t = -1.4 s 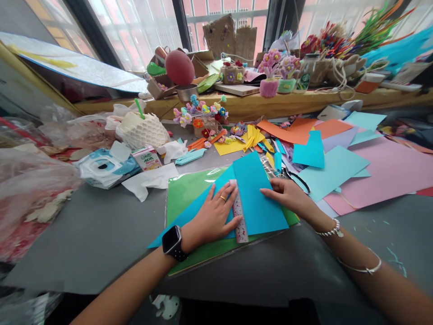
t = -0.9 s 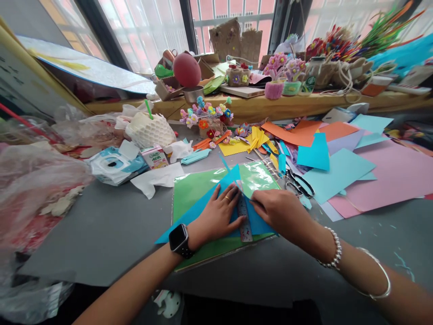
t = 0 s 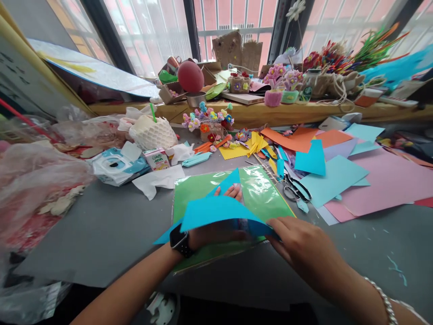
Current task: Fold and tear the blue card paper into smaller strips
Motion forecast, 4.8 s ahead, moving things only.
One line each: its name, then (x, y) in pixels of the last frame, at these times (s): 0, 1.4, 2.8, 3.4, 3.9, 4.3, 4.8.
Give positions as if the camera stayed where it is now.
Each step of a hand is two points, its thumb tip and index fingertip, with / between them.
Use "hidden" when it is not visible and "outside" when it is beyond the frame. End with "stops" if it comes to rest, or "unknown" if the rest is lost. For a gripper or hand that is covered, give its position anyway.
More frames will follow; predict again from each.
large blue card sheet: (216, 191) (224, 209) (220, 196) (224, 232) (214, 236) stops
blue card strip: (223, 212) (297, 153) (298, 158) stops
pink patterned ruler: (243, 224) (201, 173) stops
left hand: (248, 232)/(244, 194) (212, 241)/(216, 199) (193, 184)/(195, 193) (231, 197)/(225, 200) (220, 195)/(209, 203) stops
right hand: (273, 228)/(272, 237) (299, 167)/(304, 158) (252, 187)/(255, 176) (248, 200)/(247, 203) (278, 175)/(276, 170) (251, 163)/(251, 162) (244, 157)/(244, 157)

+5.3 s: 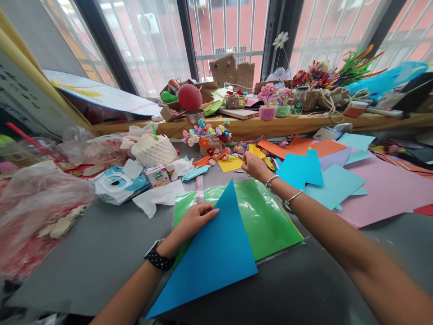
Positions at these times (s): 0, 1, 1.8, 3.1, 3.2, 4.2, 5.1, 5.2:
large blue card sheet: (216, 255) (218, 248) (235, 253) (230, 259) (231, 259) (228, 258) (234, 262) (234, 262)
small silver scissors: (239, 158) (247, 161) (262, 185) (252, 211) stops
left hand: (221, 211)/(213, 221) (221, 207)/(217, 205) (244, 205)/(236, 206) (240, 196)/(229, 205) stops
right hand: (245, 164)/(243, 161) (252, 166)/(252, 168) (252, 196)/(264, 205) (254, 223)/(264, 225) (254, 223)/(264, 225) (252, 223)/(264, 225) (255, 220)/(261, 225) (253, 219)/(261, 225)

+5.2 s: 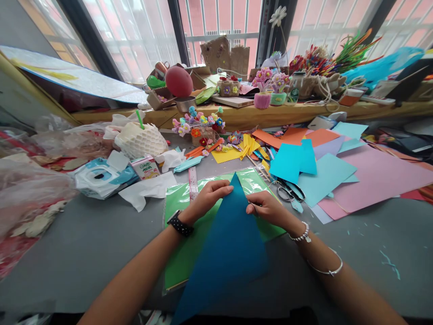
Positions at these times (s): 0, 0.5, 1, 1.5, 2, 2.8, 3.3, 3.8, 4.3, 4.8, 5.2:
large blue card sheet: (227, 253) (227, 253) (225, 254) (228, 254) (229, 254) (228, 253) (230, 254) (237, 228) (232, 222) (237, 192) (250, 173)
small silver scissors: (247, 200) (252, 188) (249, 200) (249, 200) (248, 198) (248, 195) (252, 184) (261, 179) (264, 179) (260, 173) hidden
left hand: (234, 188)/(222, 196) (238, 192)/(225, 201) (237, 193)/(225, 203) (237, 192)/(225, 202) (238, 192)/(226, 201) (239, 193)/(226, 202) (238, 191)/(226, 201) (223, 174)/(224, 179) (215, 169)/(216, 172) (218, 171)/(214, 164) (243, 202)/(231, 165)
right hand: (246, 210)/(254, 215) (257, 202)/(255, 210) (252, 213)/(258, 214) (249, 212)/(259, 212) (248, 211)/(258, 213) (248, 209)/(256, 212) (252, 196)/(253, 206) (254, 188)/(266, 193) (267, 188)/(268, 187) (257, 184)/(263, 192) (269, 174)/(266, 175)

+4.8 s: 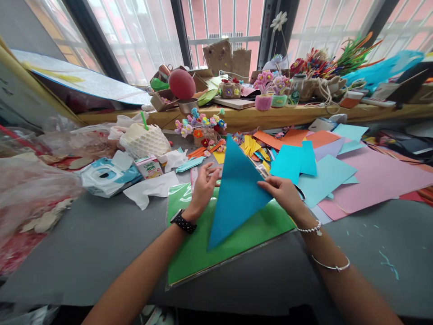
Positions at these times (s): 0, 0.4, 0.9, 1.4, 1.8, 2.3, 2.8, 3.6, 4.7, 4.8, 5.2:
large blue card sheet: (238, 191) (251, 174) (257, 171) (258, 170) (260, 173) (259, 172) (253, 170) (251, 179) (251, 188) (251, 188) (253, 183)
left hand: (220, 171)/(215, 164) (244, 201)/(232, 166) (245, 204)/(234, 164) (245, 203)/(236, 165) (245, 203)/(236, 165) (244, 203)/(236, 165) (227, 178)/(232, 164) (228, 183)/(231, 176) (226, 183)/(228, 180) (226, 183)/(228, 180) (229, 188)/(225, 187)
right hand: (258, 184)/(263, 192) (269, 174)/(266, 175) (280, 166)/(266, 165) (287, 165)/(264, 166) (289, 165)/(264, 168) (282, 166)/(263, 171) (271, 174)/(272, 179) (276, 172)/(273, 173) (275, 176)/(274, 169) (274, 177)/(273, 170) (278, 175)/(276, 166)

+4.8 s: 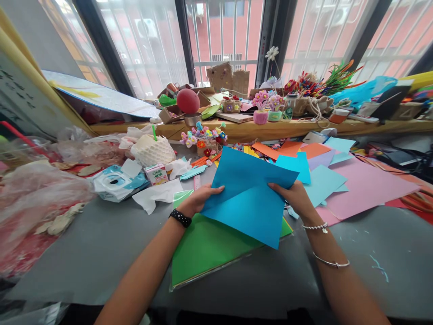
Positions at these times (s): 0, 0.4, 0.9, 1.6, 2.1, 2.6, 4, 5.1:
large blue card sheet: (250, 194) (252, 189) (245, 192) (247, 198) (249, 224) (248, 227) (246, 229) hidden
left hand: (228, 189)/(230, 187) (230, 194)/(227, 193) (221, 187)/(216, 182) (230, 196)/(228, 180) (244, 235)/(248, 206) (240, 244)/(231, 214) (239, 235)/(232, 212) unknown
right hand: (271, 184)/(270, 178) (274, 182)/(272, 174) (268, 188)/(263, 174) (271, 195)/(257, 179) (270, 228)/(250, 212) (276, 246)/(250, 239) (250, 226)/(246, 200) unknown

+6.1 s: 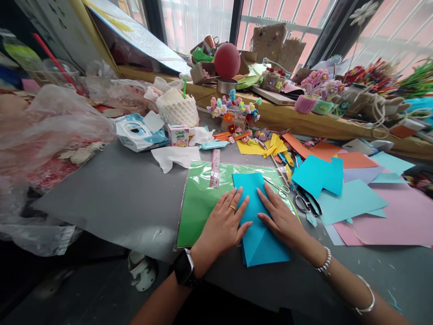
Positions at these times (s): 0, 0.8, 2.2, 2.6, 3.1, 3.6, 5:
large blue card sheet: hidden (257, 218) (255, 216) (254, 209) (253, 209) (255, 210) (246, 214)

